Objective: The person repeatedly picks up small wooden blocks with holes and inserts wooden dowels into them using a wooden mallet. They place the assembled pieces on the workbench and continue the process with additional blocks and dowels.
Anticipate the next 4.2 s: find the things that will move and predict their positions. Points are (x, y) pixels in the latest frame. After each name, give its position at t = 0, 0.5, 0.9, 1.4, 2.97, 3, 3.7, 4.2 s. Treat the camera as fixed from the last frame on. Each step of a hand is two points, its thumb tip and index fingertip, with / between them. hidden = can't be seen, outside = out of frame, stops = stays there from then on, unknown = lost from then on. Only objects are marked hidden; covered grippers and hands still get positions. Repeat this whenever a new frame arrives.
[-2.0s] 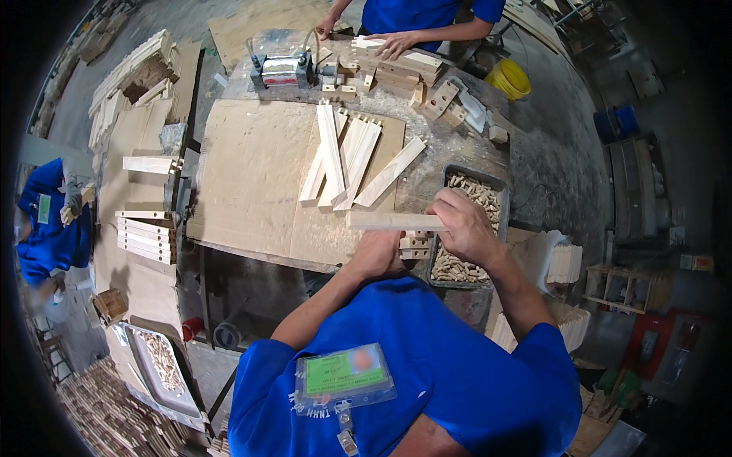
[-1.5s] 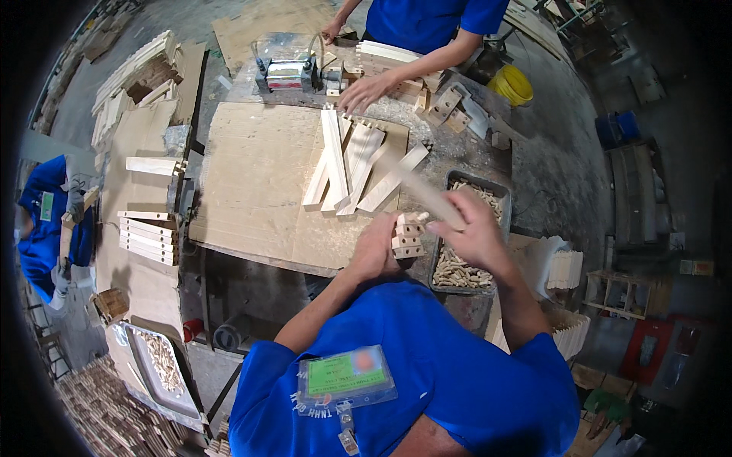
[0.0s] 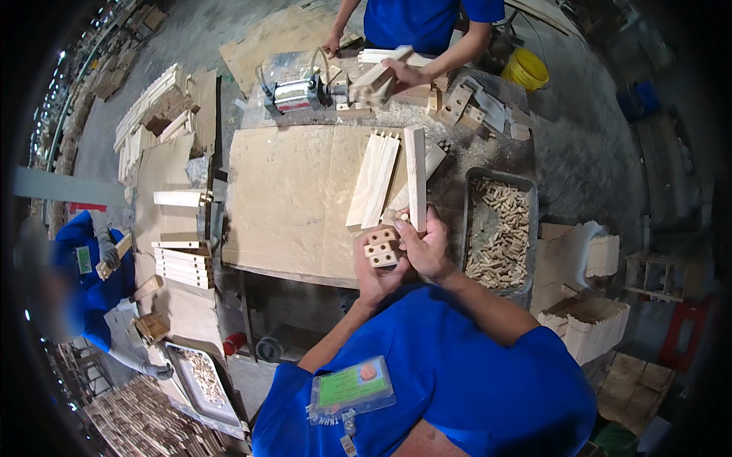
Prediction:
wooden stick used as a mallet: (416, 179) (443, 213) (497, 212) (519, 218) (434, 223) (436, 221) (387, 225) (376, 246)
bunch of drilled wooden slats: (382, 248) (386, 258) (395, 251) (411, 251) (420, 255) (418, 254) (401, 241) (403, 246)
left hand: (405, 256)/(381, 230) (407, 267)/(389, 235) (417, 263)/(401, 236) (429, 260)/(419, 236) (432, 266)/(422, 240) (431, 266)/(422, 240) (414, 250)/(403, 225) (416, 251)/(407, 228)
right hand: (397, 224)/(400, 217) (436, 221)/(444, 224) (493, 228)/(501, 226) (505, 232)/(507, 231) (441, 243)/(448, 239) (440, 243)/(447, 238) (419, 223)/(418, 218) (418, 225)/(414, 223)

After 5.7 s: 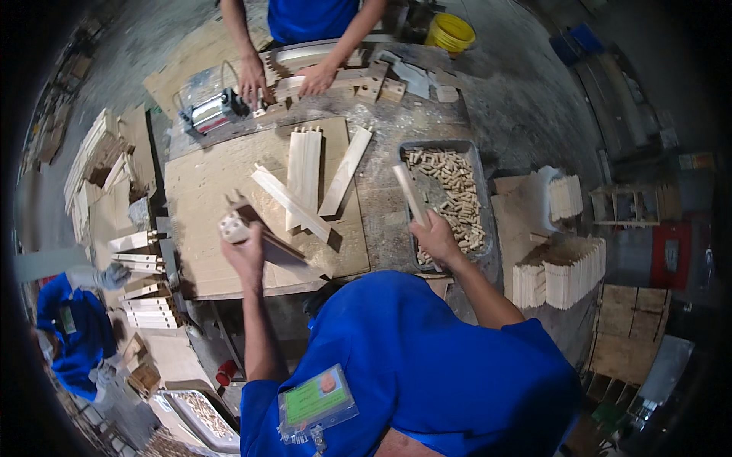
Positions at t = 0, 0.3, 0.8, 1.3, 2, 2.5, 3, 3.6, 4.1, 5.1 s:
wooden stick used as a mallet: (412, 197) (473, 204) (469, 172) (461, 174) (445, 190) (422, 203) (408, 217) (408, 210) (410, 210) (405, 203)
bunch of drilled wooden slats: (236, 227) (232, 221) (340, 243) (307, 241) (365, 217) (377, 226) stops
left hand: (253, 222)/(242, 218) (252, 213)/(231, 196) (357, 242)/(343, 216) (325, 238)/(311, 219) (381, 219)/(382, 196) (389, 237)/(393, 215) (392, 241)/(395, 220) (390, 244)/(395, 220) (391, 244)/(395, 216) (394, 241)/(395, 212)
right hand: (410, 223)/(413, 217) (458, 206)/(463, 207) (456, 184)/(464, 184) (450, 187)/(460, 186) (439, 212)/(442, 212) (414, 236)/(427, 236) (412, 242)/(422, 240) (408, 241)/(420, 240) (411, 239)/(421, 238) (409, 233)/(418, 232)

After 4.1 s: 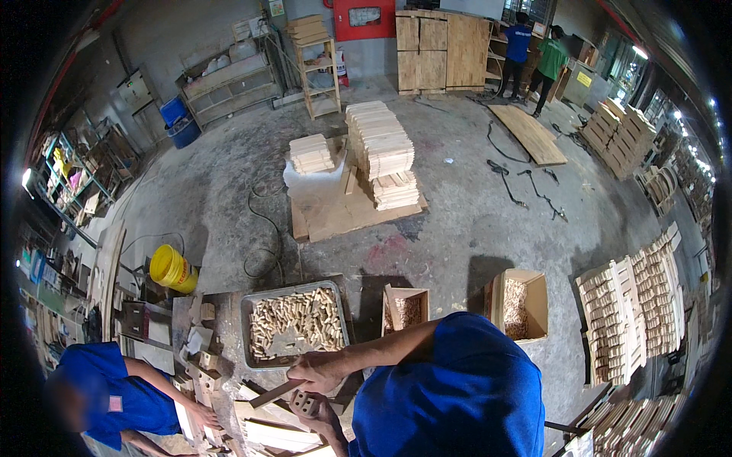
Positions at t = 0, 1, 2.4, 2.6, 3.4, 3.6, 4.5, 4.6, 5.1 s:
wooden stick used as a mallet: (278, 392) (275, 393) (264, 400) (261, 403) (280, 387) (284, 397) (266, 364) (282, 369) (287, 392)
bunch of drilled wooden slats: (304, 403) (302, 402) (299, 408) (298, 410) (311, 388) (314, 388) (309, 396) (309, 400) (310, 410)
left hand: (317, 394)/(294, 390) (314, 392)/(292, 389) (307, 396)/(286, 393) (307, 397)/(289, 393) (325, 385)/(300, 384) (328, 385)/(302, 383) (320, 389)/(302, 393) (316, 393)/(301, 396) (314, 398)/(301, 406)
right hand: (302, 389)/(301, 381) (300, 388)/(299, 381) (289, 395)/(289, 386) (284, 396)/(284, 388) (298, 381)/(293, 373) (299, 384)/(292, 379) (288, 372)/(287, 365) (303, 371)/(300, 366) (311, 395)/(309, 394)

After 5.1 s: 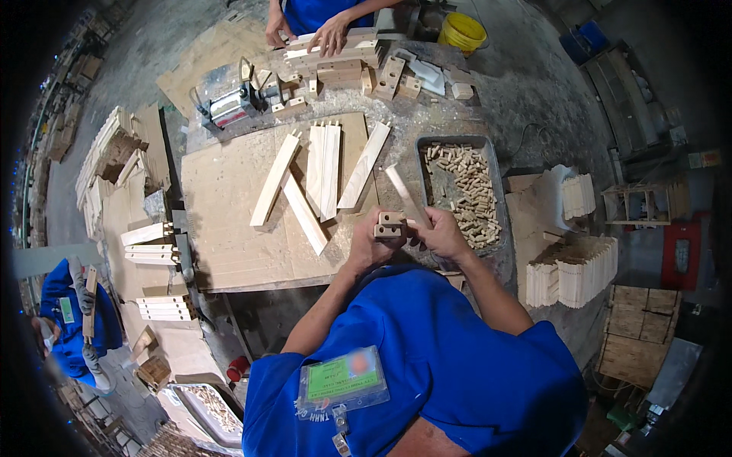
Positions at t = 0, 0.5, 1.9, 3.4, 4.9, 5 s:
wooden stick used as a mallet: (408, 197) (447, 172) (461, 170) (483, 184) (443, 159) (442, 158)
bunch of drilled wooden slats: (390, 226) (398, 217) (379, 204) (281, 186) (369, 232) (370, 231)
left hand: (407, 233)/(395, 216) (410, 230)/(402, 210) (394, 210)/(379, 196) (300, 195)/(281, 187) (384, 237)/(373, 208) (384, 237)/(372, 208)
right hand: (408, 228)/(405, 223) (439, 203)/(443, 197) (434, 203)/(429, 195) (467, 208)/(470, 209) (433, 182)/(439, 181) (435, 180)/(440, 179)

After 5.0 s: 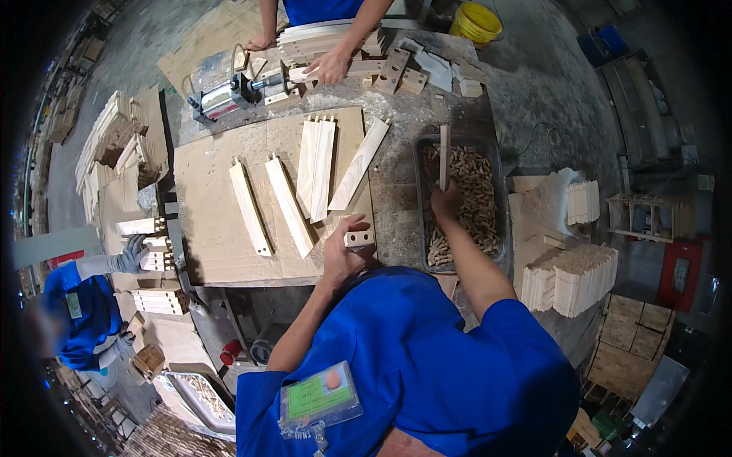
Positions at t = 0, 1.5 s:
wooden stick used as a mallet: (444, 160) (358, 226)
bunch of drilled wooden slats: (359, 238) (380, 237)
left hand: (374, 245)/(362, 215) (385, 240)/(381, 220)
right hand: (434, 183)/(440, 181) (400, 242)/(394, 232)

